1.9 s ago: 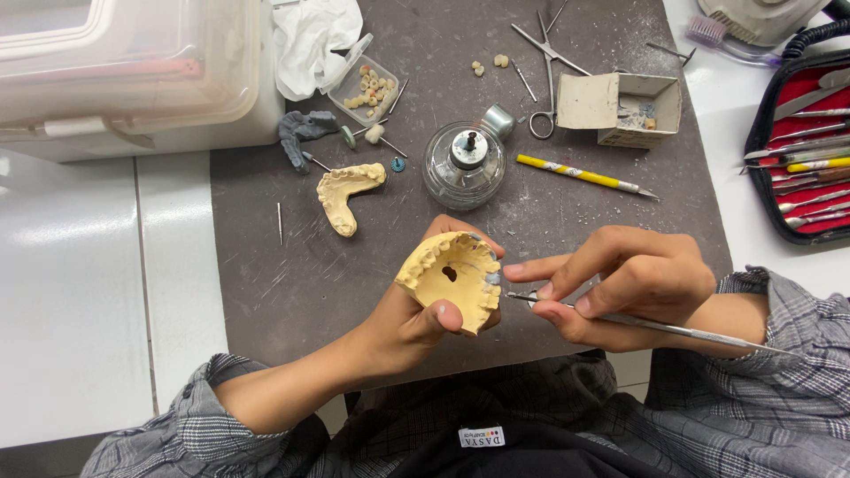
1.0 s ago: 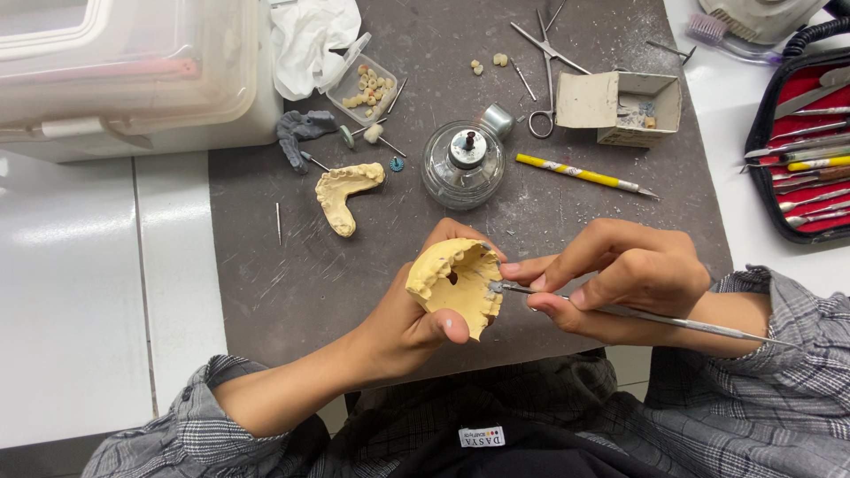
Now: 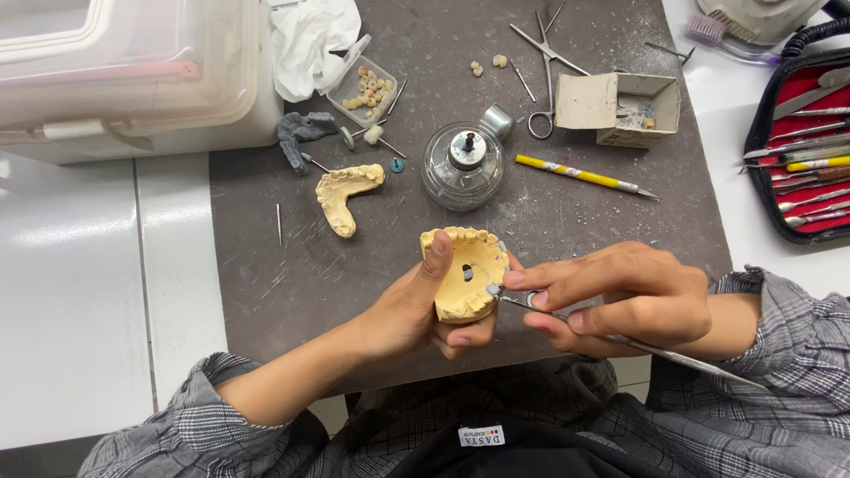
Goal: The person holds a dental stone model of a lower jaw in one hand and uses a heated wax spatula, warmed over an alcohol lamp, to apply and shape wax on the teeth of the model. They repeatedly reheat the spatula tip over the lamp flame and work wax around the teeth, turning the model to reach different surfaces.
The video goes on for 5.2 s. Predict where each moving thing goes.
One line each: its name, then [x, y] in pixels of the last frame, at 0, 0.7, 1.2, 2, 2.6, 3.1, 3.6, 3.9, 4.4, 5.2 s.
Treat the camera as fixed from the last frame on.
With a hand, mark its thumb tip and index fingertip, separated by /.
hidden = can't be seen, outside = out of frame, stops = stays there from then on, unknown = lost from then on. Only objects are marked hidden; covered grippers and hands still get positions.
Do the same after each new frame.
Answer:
yellow full-arch dental model with blue wax teeth: [466, 275] [450, 267] [466, 262] [476, 274] [475, 277] [474, 278] [471, 276] [471, 275] [477, 281] [475, 281]
long double-ended steel wax spatula: [627, 341] [647, 309] [658, 280] [658, 319] [631, 357] [629, 358] [629, 357] [629, 356] [638, 350] [627, 360]
left hand: [431, 224]/[514, 279] [430, 211]/[504, 275] [454, 247]/[467, 217] [488, 328]/[498, 227] [507, 343]/[497, 236] [508, 343]/[495, 237] [508, 336]/[490, 235] [507, 335]/[487, 232] [511, 348]/[497, 240] [510, 351]/[494, 238]
right hand: [538, 320]/[576, 309] [557, 294]/[588, 279] [553, 285]/[561, 267] [556, 309]/[580, 290] [539, 324]/[544, 309] [542, 324]/[545, 308] [532, 314]/[540, 302] [534, 312]/[549, 310] [539, 317]/[553, 308] [537, 317]/[574, 322]

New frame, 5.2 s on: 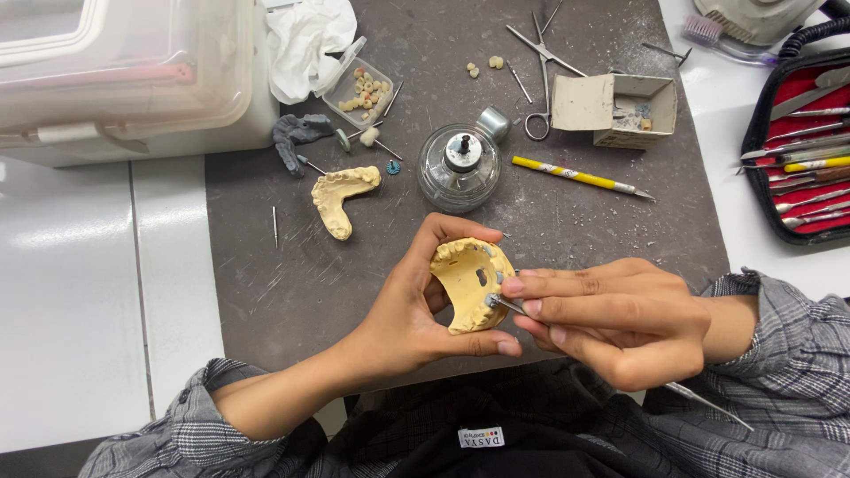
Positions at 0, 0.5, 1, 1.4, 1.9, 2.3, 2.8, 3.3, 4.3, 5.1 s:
yellow full-arch dental model with blue wax teeth: [473, 283] [473, 286] [467, 281] [460, 280] [463, 264] [452, 285] [461, 278] [474, 292] stops
long double-ended steel wax spatula: [624, 361] [636, 353] [626, 357] [624, 355] [640, 345] [651, 281] [648, 267] [646, 323] [638, 335] [641, 340]
left hand: [507, 352]/[491, 239] [503, 359]/[494, 247] [505, 350]/[479, 234] [505, 344]/[466, 233] [493, 314]/[462, 225] [497, 306]/[450, 258] [492, 314]/[471, 235] [503, 324]/[475, 274] stops
right hand: [534, 318]/[572, 324] [550, 319]/[555, 305] [531, 324]/[543, 315] [540, 333]/[548, 316] [544, 301]/[547, 287] [544, 285]/[557, 261] [544, 285]/[560, 263] [537, 317]/[553, 303] [528, 317]/[551, 309] [530, 318]/[551, 312]

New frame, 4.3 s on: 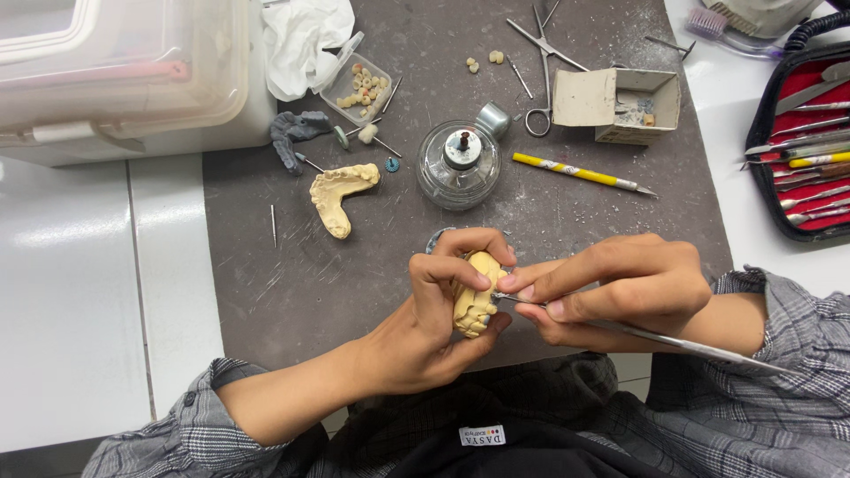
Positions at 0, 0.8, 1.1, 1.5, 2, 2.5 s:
left hand: [502, 324]/[478, 277] [497, 320]/[478, 274] [497, 324]/[480, 278] [520, 336]/[463, 301] [521, 317]/[461, 320] [521, 328]/[461, 315]

